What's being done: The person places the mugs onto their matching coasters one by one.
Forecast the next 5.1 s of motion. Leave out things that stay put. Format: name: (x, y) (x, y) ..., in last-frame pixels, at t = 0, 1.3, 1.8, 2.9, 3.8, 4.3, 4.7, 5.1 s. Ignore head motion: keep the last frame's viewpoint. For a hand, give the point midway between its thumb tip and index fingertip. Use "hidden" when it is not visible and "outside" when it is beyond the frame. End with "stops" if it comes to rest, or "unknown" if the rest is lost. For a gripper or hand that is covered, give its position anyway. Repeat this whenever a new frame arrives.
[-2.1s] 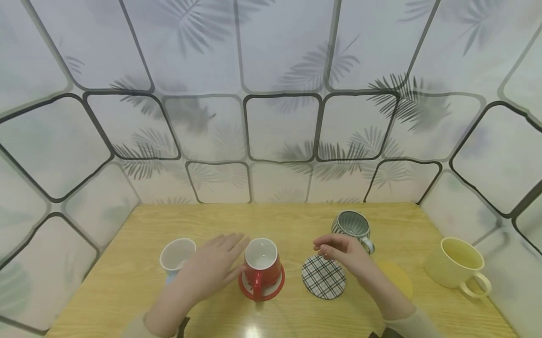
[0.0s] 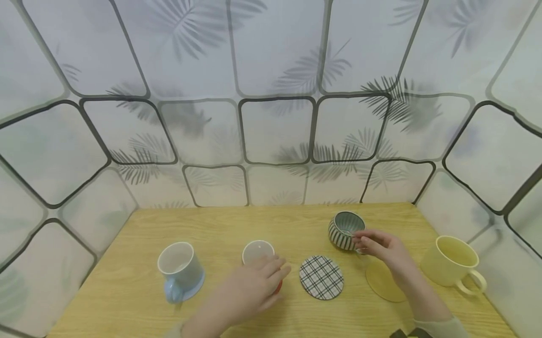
left hand: (286, 279) (306, 297) (306, 296) (311, 282) unknown
right hand: (356, 237) (371, 239) (371, 240) (370, 242) (366, 244) (363, 246) stops

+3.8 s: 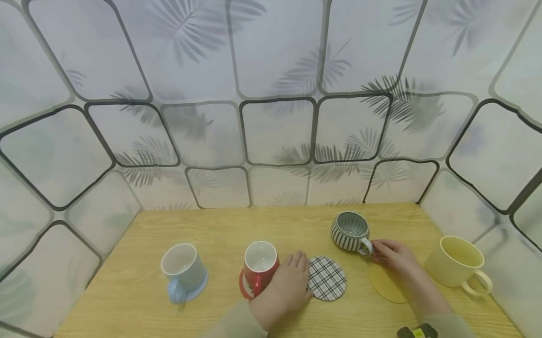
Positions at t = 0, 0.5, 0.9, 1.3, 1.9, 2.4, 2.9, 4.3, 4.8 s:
right hand: (369, 244) (366, 246) (365, 245) (364, 246) (360, 250) (358, 253) (355, 251) (351, 252) (349, 257)

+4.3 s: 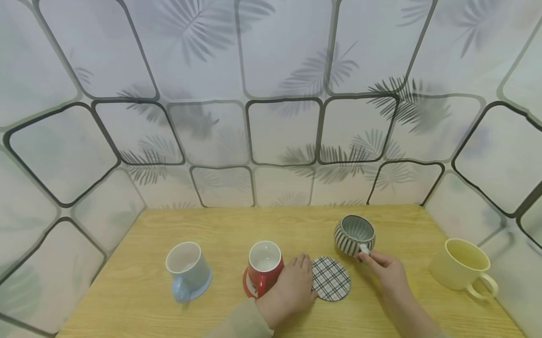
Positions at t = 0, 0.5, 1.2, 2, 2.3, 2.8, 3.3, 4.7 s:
black-and-white striped mug: (355, 236) (353, 239) (347, 250) (339, 259) (337, 261) (333, 264) stops
right hand: (356, 253) (354, 258) (347, 269) (339, 278) (336, 280) (331, 283) (328, 287) (330, 291)

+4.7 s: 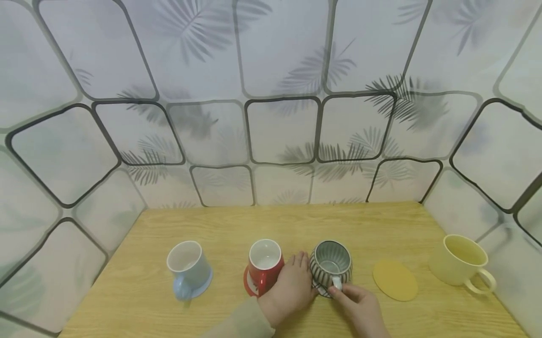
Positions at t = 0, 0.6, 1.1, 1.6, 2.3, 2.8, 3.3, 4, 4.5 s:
left hand: (313, 275) (313, 276) (312, 277) (311, 276) (323, 268) (334, 271) (347, 274) (360, 282) (368, 289)
right hand: (329, 288) (330, 288) (336, 287) (345, 282) (361, 269) (368, 263) (381, 260) (399, 256) (415, 254)

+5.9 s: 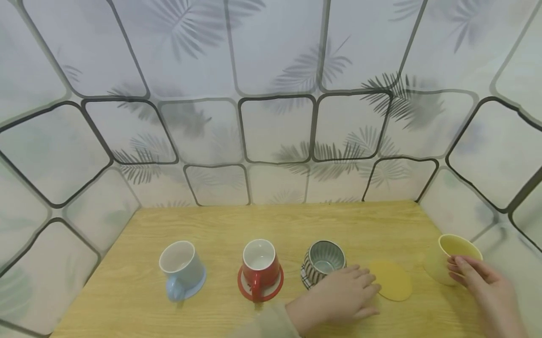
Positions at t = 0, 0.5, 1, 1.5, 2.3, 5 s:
left hand: (380, 299) (384, 297) (387, 289) (385, 287) (382, 282) (377, 276)
right hand: (453, 258) (471, 260) (485, 259) (495, 261) (501, 264) (475, 272)

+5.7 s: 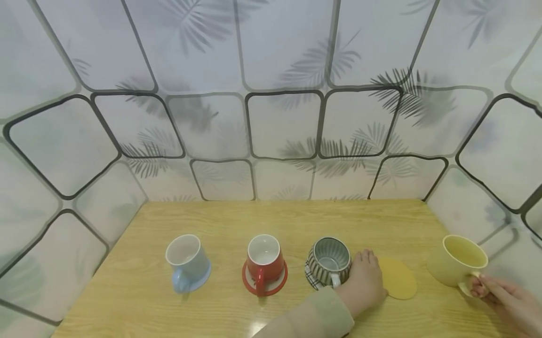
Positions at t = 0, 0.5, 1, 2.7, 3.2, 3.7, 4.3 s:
yellow mug: (457, 260) (455, 259) hidden hidden (442, 262) (429, 260) (418, 260)

